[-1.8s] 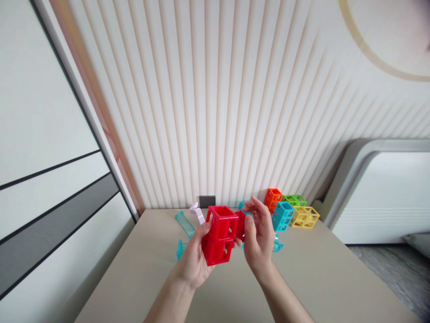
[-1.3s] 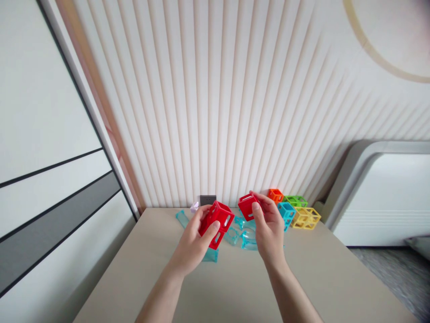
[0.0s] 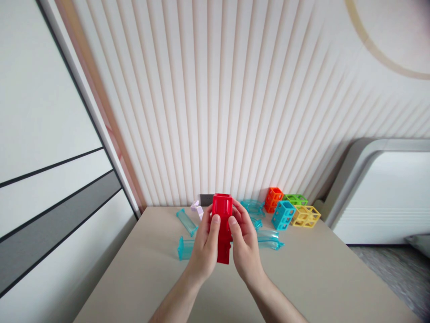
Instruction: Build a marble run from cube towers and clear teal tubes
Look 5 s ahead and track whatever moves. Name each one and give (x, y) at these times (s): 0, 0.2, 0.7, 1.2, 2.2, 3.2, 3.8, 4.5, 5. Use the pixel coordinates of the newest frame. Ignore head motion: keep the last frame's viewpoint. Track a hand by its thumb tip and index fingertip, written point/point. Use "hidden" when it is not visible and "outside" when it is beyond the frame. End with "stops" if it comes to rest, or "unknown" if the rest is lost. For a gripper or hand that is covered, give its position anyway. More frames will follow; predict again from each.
red cube tower: (222, 238) (223, 239) (227, 237) (221, 225) (223, 221) (308, 244) (302, 243) (300, 243) (302, 238)
red cube: (222, 205) (223, 204) (230, 202) (232, 199) (235, 194) (312, 232) (306, 231) stops
left hand: (216, 213)/(218, 202) (217, 215)/(221, 203) (215, 214)/(222, 202) (220, 216)/(215, 200) (221, 224)/(215, 204) (212, 301)/(216, 295) (205, 299)/(209, 293) stops
right hand: (233, 215)/(234, 196) (232, 215)/(232, 196) (241, 211)/(229, 199) (236, 211)/(232, 195) (231, 226)/(225, 210) (299, 245)/(312, 244) (294, 247)/(304, 243) (292, 248)/(299, 242) (299, 250)/(310, 241)

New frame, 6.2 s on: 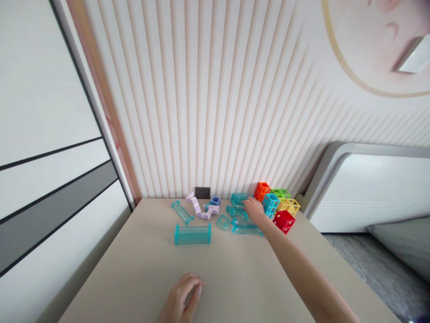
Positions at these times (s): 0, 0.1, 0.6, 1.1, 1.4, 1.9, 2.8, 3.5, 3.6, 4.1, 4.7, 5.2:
curved clear teal tube: (240, 197) (240, 197) (239, 196) (239, 197) (239, 197) (238, 197) (242, 196) (244, 194) (243, 195) (265, 245) (253, 209) (238, 204)
right hand: (243, 209)/(244, 204) (243, 209)/(244, 203) (243, 207)/(245, 204) (244, 204)/(245, 203) (243, 206)/(244, 200) (243, 205)/(243, 198) (244, 205)/(244, 199) (247, 201)/(247, 200) (249, 200)/(247, 201) (269, 250)/(259, 247) (256, 218)/(251, 214) (243, 210)/(237, 205)

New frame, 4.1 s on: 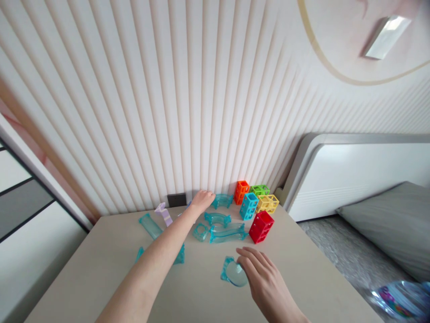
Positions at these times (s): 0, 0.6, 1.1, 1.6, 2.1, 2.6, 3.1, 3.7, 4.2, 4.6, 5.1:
curved clear teal tube: (236, 272) (224, 221) (210, 214) (184, 221) (181, 249) (185, 293) (189, 296) (183, 295) stops
curved clear teal tube: (218, 219) (218, 219) (218, 219) (216, 217) (215, 216) (216, 215) (214, 205) (182, 283) stops
left hand: (215, 204)/(215, 198) (219, 201)/(217, 213) (209, 209)/(208, 211) (178, 227)/(179, 212) (166, 263)/(169, 237) (172, 306)/(176, 271) (178, 309)/(179, 277) (179, 308)/(169, 269) (175, 299)/(169, 270) (176, 301)/(167, 269) (176, 300)/(170, 278)
right hand: (245, 265)/(234, 262) (232, 226)/(227, 223) (218, 219)/(212, 212) (216, 217)/(216, 211) (216, 221)/(217, 215) (217, 220)/(218, 214) (215, 213)/(215, 207) (193, 289)/(190, 277) (188, 289)/(185, 274) (190, 291)/(187, 275) (193, 299)/(185, 268)

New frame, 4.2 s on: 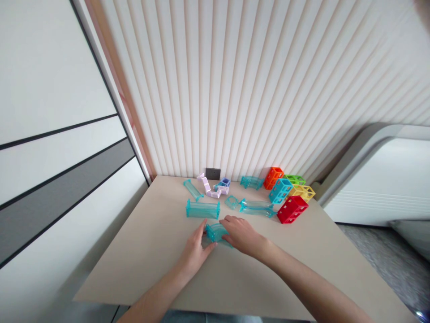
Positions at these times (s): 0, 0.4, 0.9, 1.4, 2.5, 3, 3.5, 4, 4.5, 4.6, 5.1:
curved clear teal tube: (218, 238) (219, 238) (220, 238) (224, 237) (225, 237) (225, 236) (229, 230) (248, 191) (252, 185) (252, 185) (251, 190)
curved clear teal tube: (218, 231) (219, 232) (219, 232) (224, 231) (225, 231) (225, 231) (229, 224) (248, 186) (253, 180) (253, 181) (251, 186)
left hand: (213, 241)/(208, 220) (213, 241)/(207, 219) (215, 239)/(210, 224) (214, 239)/(209, 228) (211, 241)/(210, 231) (212, 240)/(209, 233) (215, 236)/(213, 229) (237, 197)/(233, 191) (243, 191)/(239, 187) stops
right hand: (224, 236)/(221, 227) (226, 237)/(223, 227) (227, 243)/(222, 221) (232, 244)/(238, 227) (234, 244)/(244, 225) (234, 245)/(243, 226) (239, 238)/(248, 219) (257, 196)/(267, 182) (258, 192)/(268, 177) (257, 193)/(269, 179) (258, 197)/(265, 183)

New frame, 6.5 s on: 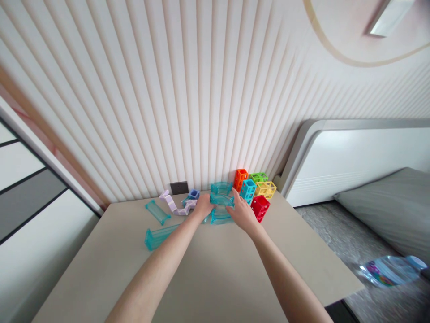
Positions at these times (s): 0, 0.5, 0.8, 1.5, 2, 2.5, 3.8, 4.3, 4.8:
curved clear teal tube: (222, 196) (219, 196) (218, 196) (220, 189) (227, 183) (228, 183) (219, 194) stops
right hand: (228, 206)/(232, 188) (219, 203)/(223, 201) (220, 204)/(221, 198) (225, 194)/(226, 191) (229, 188)/(231, 187) (233, 188)/(234, 187) (221, 200)/(221, 193) stops

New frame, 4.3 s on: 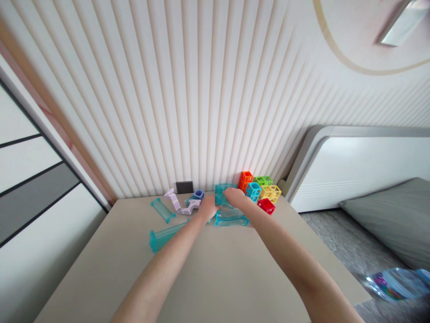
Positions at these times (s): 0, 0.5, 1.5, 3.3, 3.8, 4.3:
right hand: (224, 202)/(224, 196) (225, 201)/(225, 195) (232, 204)/(233, 198) (231, 205)/(232, 199) unknown

